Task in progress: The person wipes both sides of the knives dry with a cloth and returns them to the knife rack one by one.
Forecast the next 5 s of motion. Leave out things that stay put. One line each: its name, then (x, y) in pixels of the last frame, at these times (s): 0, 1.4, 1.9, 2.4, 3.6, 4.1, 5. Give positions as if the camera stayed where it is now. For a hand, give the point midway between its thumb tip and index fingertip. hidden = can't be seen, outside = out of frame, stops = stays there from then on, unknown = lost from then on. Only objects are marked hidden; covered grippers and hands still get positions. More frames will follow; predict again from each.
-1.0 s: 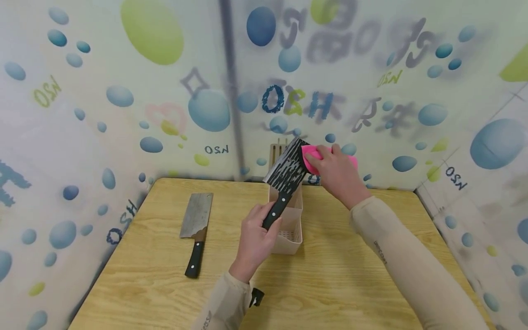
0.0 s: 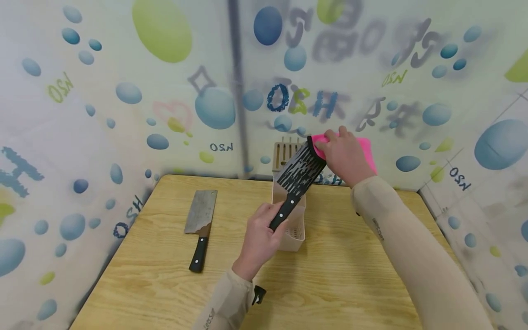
black patterned cleaver: (297, 181) (289, 180) (288, 182) (285, 184) (283, 186) (291, 186) (301, 181)
pink cloth with black edge: (340, 151) (328, 163) (318, 169) (303, 172) (296, 180) (304, 174) (323, 168)
right hand: (319, 148) (297, 168) (289, 176) (291, 176) (284, 189) (296, 176) (319, 152)

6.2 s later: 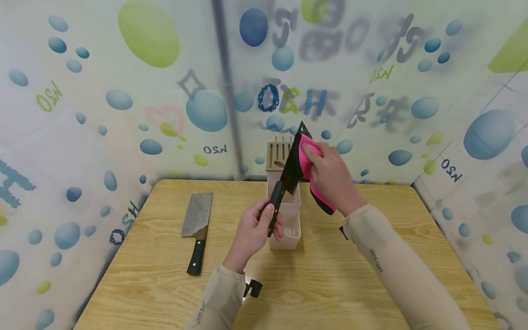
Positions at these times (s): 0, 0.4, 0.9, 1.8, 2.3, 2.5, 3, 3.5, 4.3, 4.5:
black patterned cleaver: (289, 175) (291, 174) (292, 175) (283, 174) (279, 174) (275, 174) (274, 173) (274, 167) (280, 171) (280, 171)
pink cloth with black edge: (310, 168) (314, 159) (315, 158) (299, 167) (292, 174) (289, 176) (287, 178) (283, 180) (297, 177) (299, 175)
right hand: (303, 152) (308, 144) (307, 144) (292, 166) (284, 175) (282, 178) (281, 180) (277, 185) (291, 170) (292, 168)

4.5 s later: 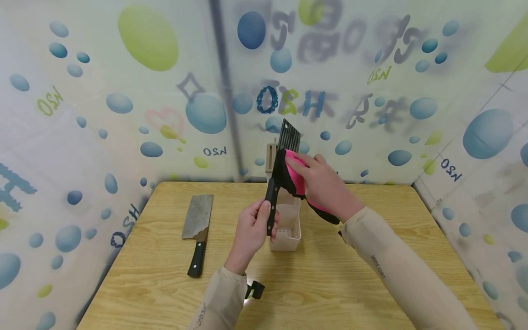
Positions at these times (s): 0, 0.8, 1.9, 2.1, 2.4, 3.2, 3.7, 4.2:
pink cloth with black edge: (298, 176) (307, 165) (300, 174) (295, 176) (292, 177) (310, 180) (333, 191) (342, 215)
left hand: (270, 208) (271, 210) (272, 207) (271, 207) (271, 207) (269, 204) (270, 200) (261, 198)
right hand: (291, 169) (302, 154) (292, 172) (289, 175) (285, 179) (301, 179) (324, 185) (333, 200)

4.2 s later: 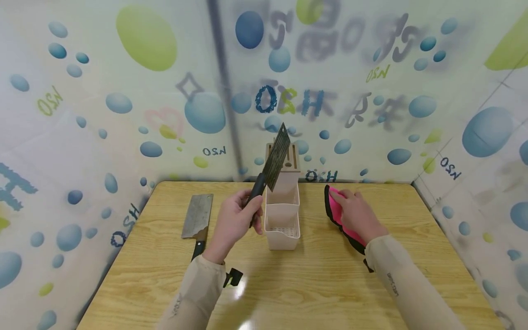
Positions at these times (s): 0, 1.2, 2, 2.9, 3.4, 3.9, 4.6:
black patterned cleaver: (272, 170) (259, 162) (258, 154) (257, 153) (260, 152) (262, 152) (263, 149)
pink cloth with black edge: (339, 214) (351, 220) stops
left hand: (259, 197) (247, 188) (242, 174) (238, 168) (240, 158) (243, 145) (246, 131)
right hand: (332, 199) (316, 194) (294, 203) (287, 204) stops

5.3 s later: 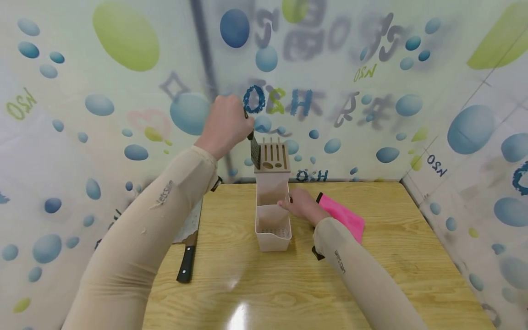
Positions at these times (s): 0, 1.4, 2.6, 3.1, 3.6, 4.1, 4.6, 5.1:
left hand: (236, 121) (251, 116) (255, 119) (255, 117) (254, 120) (256, 125) (256, 125) (255, 132)

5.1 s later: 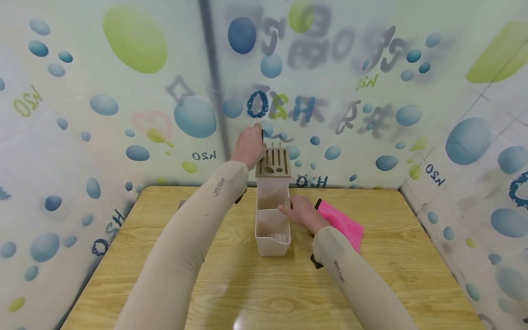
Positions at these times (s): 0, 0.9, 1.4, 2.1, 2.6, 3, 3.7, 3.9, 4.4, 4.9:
silver cleaver with black handle: (182, 204) (182, 204) (182, 204) (182, 204) (182, 204) (182, 204) (182, 204) (185, 232) stops
pink cloth with black edge: (341, 225) (341, 225) (341, 225) (341, 225) (341, 225) (341, 225) (341, 225) (341, 225) (331, 230) (332, 232)
left hand: (257, 136) (251, 141) (227, 168) (201, 199) (193, 218) (190, 230) (187, 247) (187, 250) (187, 256) (183, 254)
right hand: (278, 209) (278, 209) (278, 211) (285, 207) (311, 211) (321, 217) (326, 227) (325, 229) (324, 234) (325, 235)

